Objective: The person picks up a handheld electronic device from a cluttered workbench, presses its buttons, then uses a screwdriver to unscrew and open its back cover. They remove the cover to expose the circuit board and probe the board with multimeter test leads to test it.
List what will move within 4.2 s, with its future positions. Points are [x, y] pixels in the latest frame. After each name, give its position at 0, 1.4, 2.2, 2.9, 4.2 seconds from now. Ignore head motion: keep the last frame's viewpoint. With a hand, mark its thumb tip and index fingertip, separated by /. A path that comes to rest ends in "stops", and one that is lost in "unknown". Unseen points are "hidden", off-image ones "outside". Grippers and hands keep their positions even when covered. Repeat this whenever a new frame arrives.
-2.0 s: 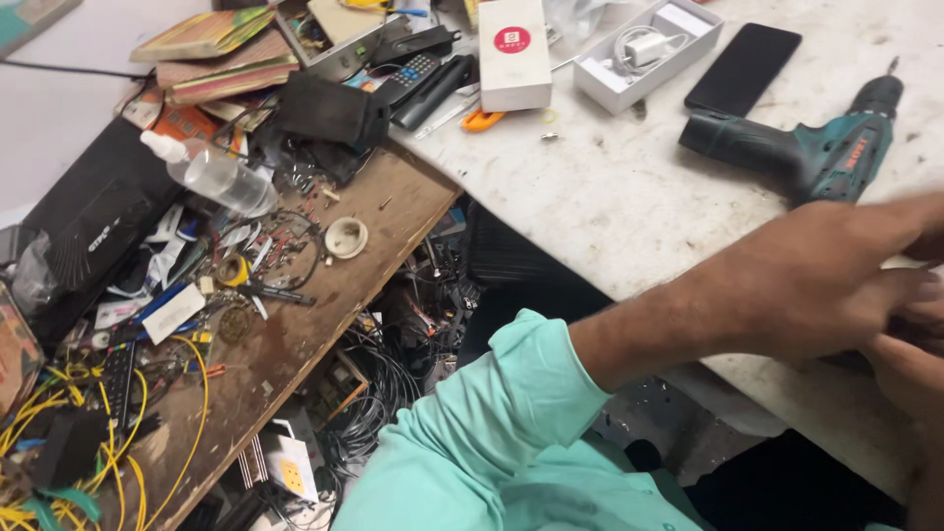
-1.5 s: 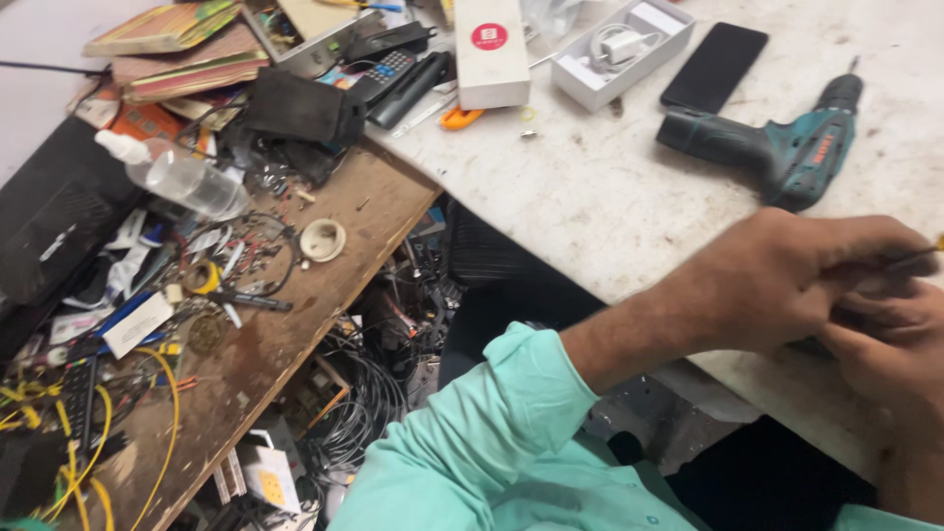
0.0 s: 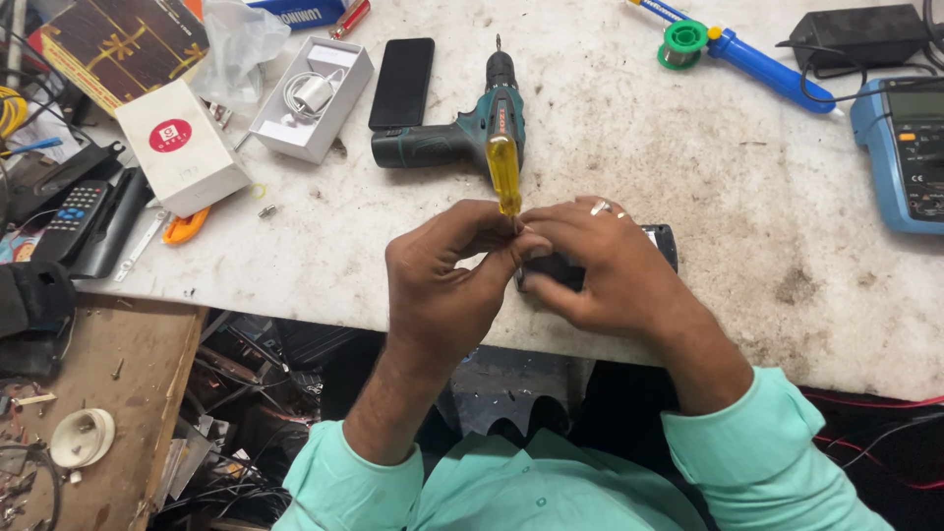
yellow-handled screwdriver: [510, 207] [465, 181] [517, 150] [530, 148] [525, 130]
left hand: [534, 239]/[519, 219] [514, 229]/[497, 220] [532, 199]/[518, 192] [541, 110]/[575, 57] [562, 102]/[567, 15]
right hand: [533, 282]/[524, 244] [528, 301]/[526, 228] [534, 309]/[538, 224] stops

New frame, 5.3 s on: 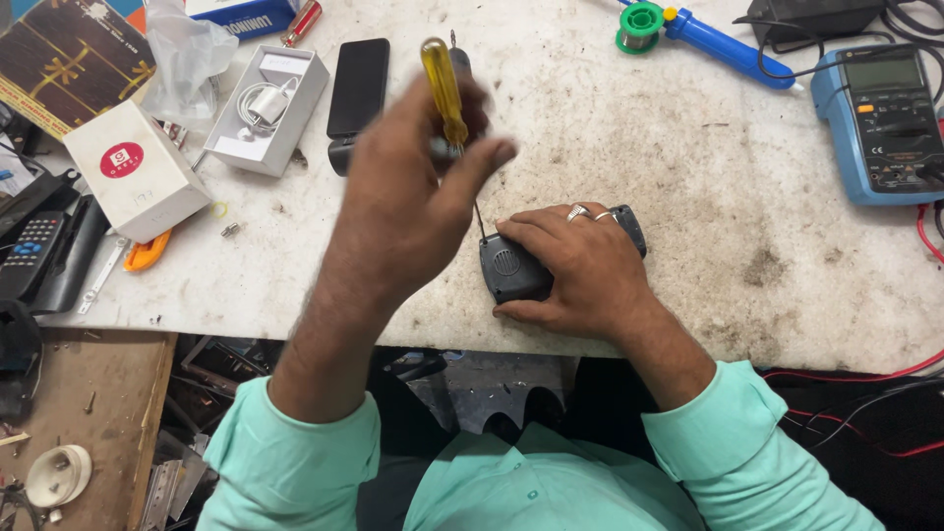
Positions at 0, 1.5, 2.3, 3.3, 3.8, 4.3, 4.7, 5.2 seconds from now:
yellow-handled screwdriver: [459, 148] [364, 140] [389, 186] [395, 199] [368, 200] [448, 207] [512, 200] [527, 187]
black handheld meter with orange buttons: [562, 252] [562, 253] [676, 140] [676, 123] [611, 211] [596, 242] stops
left hand: [504, 148]/[478, 104] [431, 184]/[413, 178] [452, 226]/[440, 219] [456, 243]/[446, 231] [439, 236]/[430, 223] [477, 238]/[499, 214] [534, 226]/[518, 214] [546, 230]/[535, 212]
right hand: [504, 313]/[503, 224] [550, 305]/[503, 211] [695, 92]/[643, 139] [717, 101]/[689, 116] [625, 240]/[594, 181] [580, 288]/[590, 207] [577, 287]/[588, 209] [557, 290]/[572, 202]

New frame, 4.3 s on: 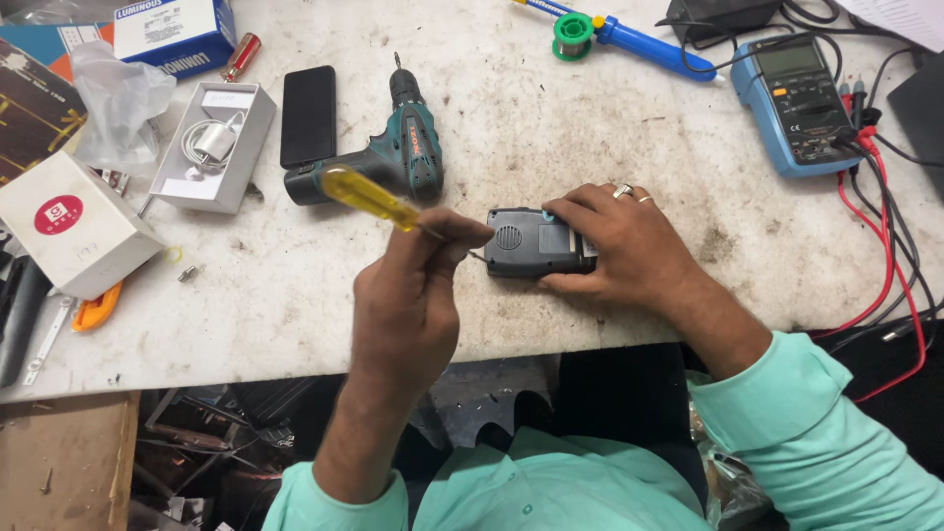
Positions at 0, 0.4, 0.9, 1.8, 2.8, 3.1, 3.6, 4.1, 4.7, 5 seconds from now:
yellow-handled screwdriver: [415, 223] [476, 209] [489, 195] [424, 324] [457, 185] [225, 195] [270, 222] [320, 189] [368, 318] [375, 278]
black handheld meter with orange buttons: [561, 240] [561, 243] [564, 245] [560, 271] [557, 277] [552, 251] [589, 144] [606, 159] [550, 268] [528, 272]
left hand: [447, 250]/[465, 224] [501, 232]/[484, 222] [513, 234]/[500, 218] [477, 281]/[486, 258] [497, 231]/[491, 213] [415, 198]/[395, 190] [419, 247]/[401, 237] [425, 244]/[424, 227] [419, 279]/[423, 254] [446, 288]/[436, 260]
right hand: [551, 286]/[550, 208] [549, 286]/[548, 210] [530, 291]/[533, 205] [545, 316]/[538, 234] [530, 333]/[513, 239] [535, 292]/[531, 212] [613, 76]/[551, 119] [603, 164]/[579, 132] [541, 283]/[586, 196] [548, 319]/[522, 221]

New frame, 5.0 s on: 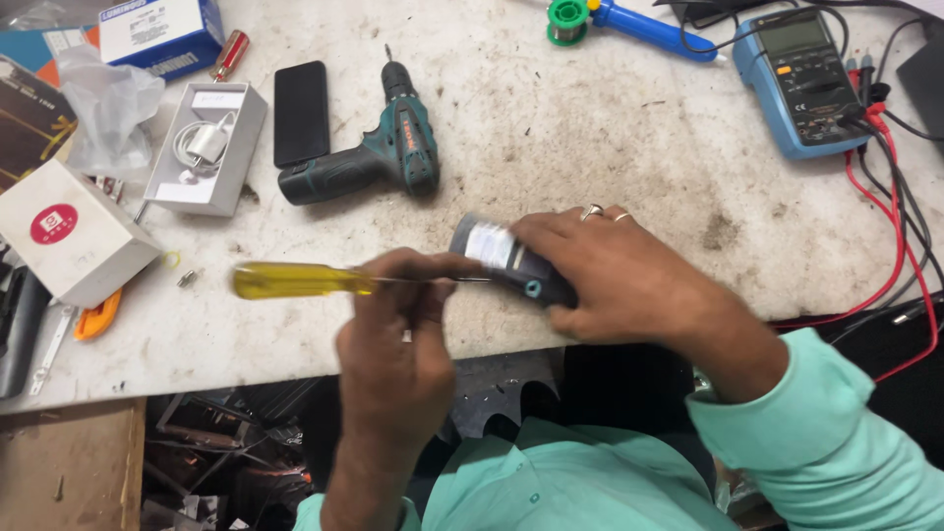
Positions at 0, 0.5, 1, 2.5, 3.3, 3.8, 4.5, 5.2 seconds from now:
yellow-handled screwdriver: [372, 279] [501, 277] [525, 261] [409, 200] [379, 180] [411, 195] [409, 201] [364, 190]
left hand: [444, 287]/[433, 258] [525, 295]/[536, 265] [546, 269]/[539, 254] [452, 232]/[409, 197] [389, 164]/[375, 98] [435, 207]/[436, 174] [449, 231]/[437, 216] [442, 231]/[415, 202]
right hand: [550, 313]/[521, 214] [564, 308]/[534, 231] stops

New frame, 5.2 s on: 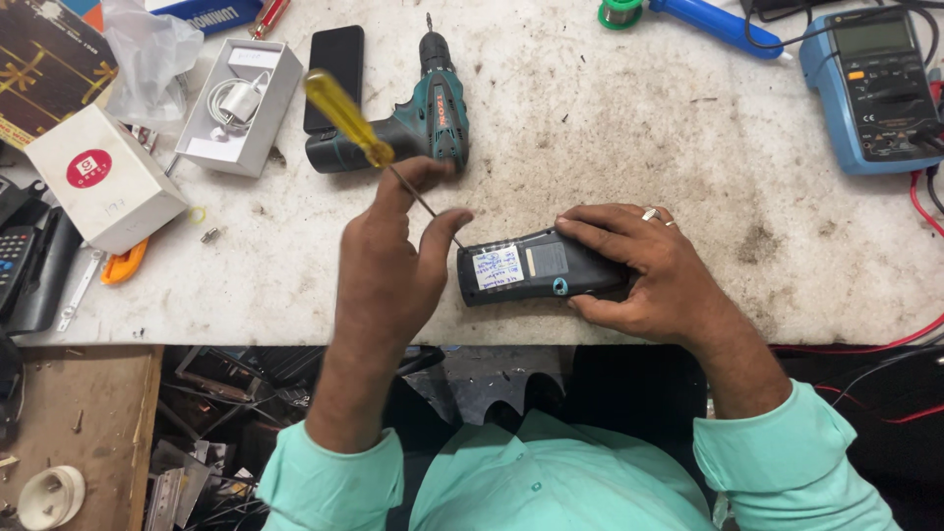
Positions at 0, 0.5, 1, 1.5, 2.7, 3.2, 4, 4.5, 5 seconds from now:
yellow-handled screwdriver: [389, 164] [412, 160] [279, 169] [272, 201] [430, 211] [470, 210] [451, 197] [461, 194] [458, 188]
black handheld meter with orange buttons: [544, 265] [544, 265] [558, 236] [658, 124] [568, 255] stops
left hand: [465, 214]/[440, 181] [463, 210]/[450, 199] [413, 198]/[389, 188] [418, 229]/[394, 215] [460, 241]/[462, 215] [482, 196]/[523, 105] [489, 193]/[460, 90] [476, 218]/[484, 196] [487, 223]/[486, 203]
right hand: [580, 304]/[560, 225] [570, 316]/[551, 228] [585, 272]/[577, 203] [734, 102]/[640, 116] [589, 308]/[576, 233] stops

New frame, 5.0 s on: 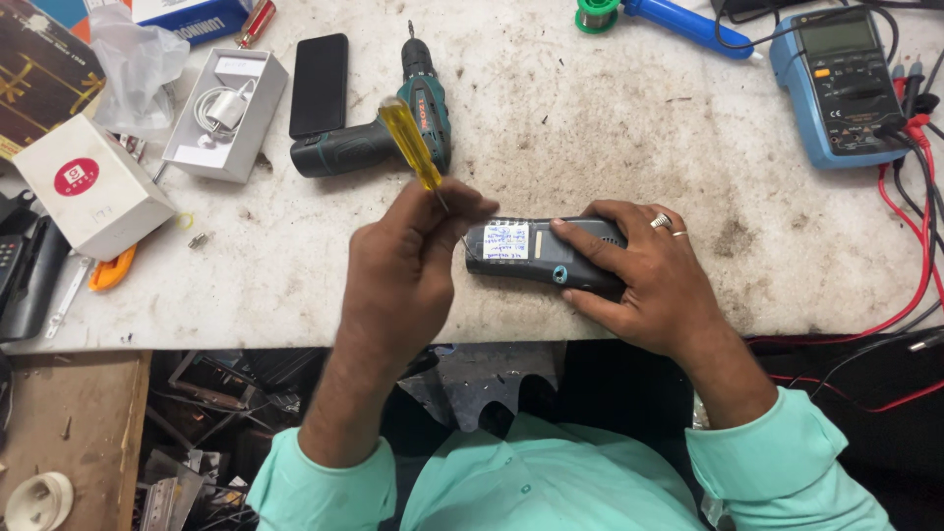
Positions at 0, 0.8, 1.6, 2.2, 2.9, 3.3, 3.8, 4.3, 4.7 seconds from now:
yellow-handled screwdriver: [435, 187] [447, 197] [448, 189] [433, 185] [444, 131] [434, 127] [261, 109] [275, 159] [429, 186]
black handheld meter with orange buttons: [547, 251] [546, 253] [548, 251] [550, 254] [548, 253] [548, 253] [571, 197] [648, 106] [643, 114]
left hand: [464, 221]/[463, 202] [485, 231]/[459, 202] [482, 234]/[463, 203] [474, 223]/[456, 211] [477, 182]/[478, 165] [487, 185]/[468, 159] [411, 151]/[395, 147] [399, 205]/[388, 197] [381, 231]/[382, 215]
right hand: [571, 300]/[557, 227] [572, 299]/[556, 227] [571, 305]/[570, 218] [570, 304]/[571, 217] [569, 305]/[569, 217] [569, 305]/[570, 216] [613, 214]/[592, 189] [713, 101]/[631, 115] [712, 107]/[626, 125]

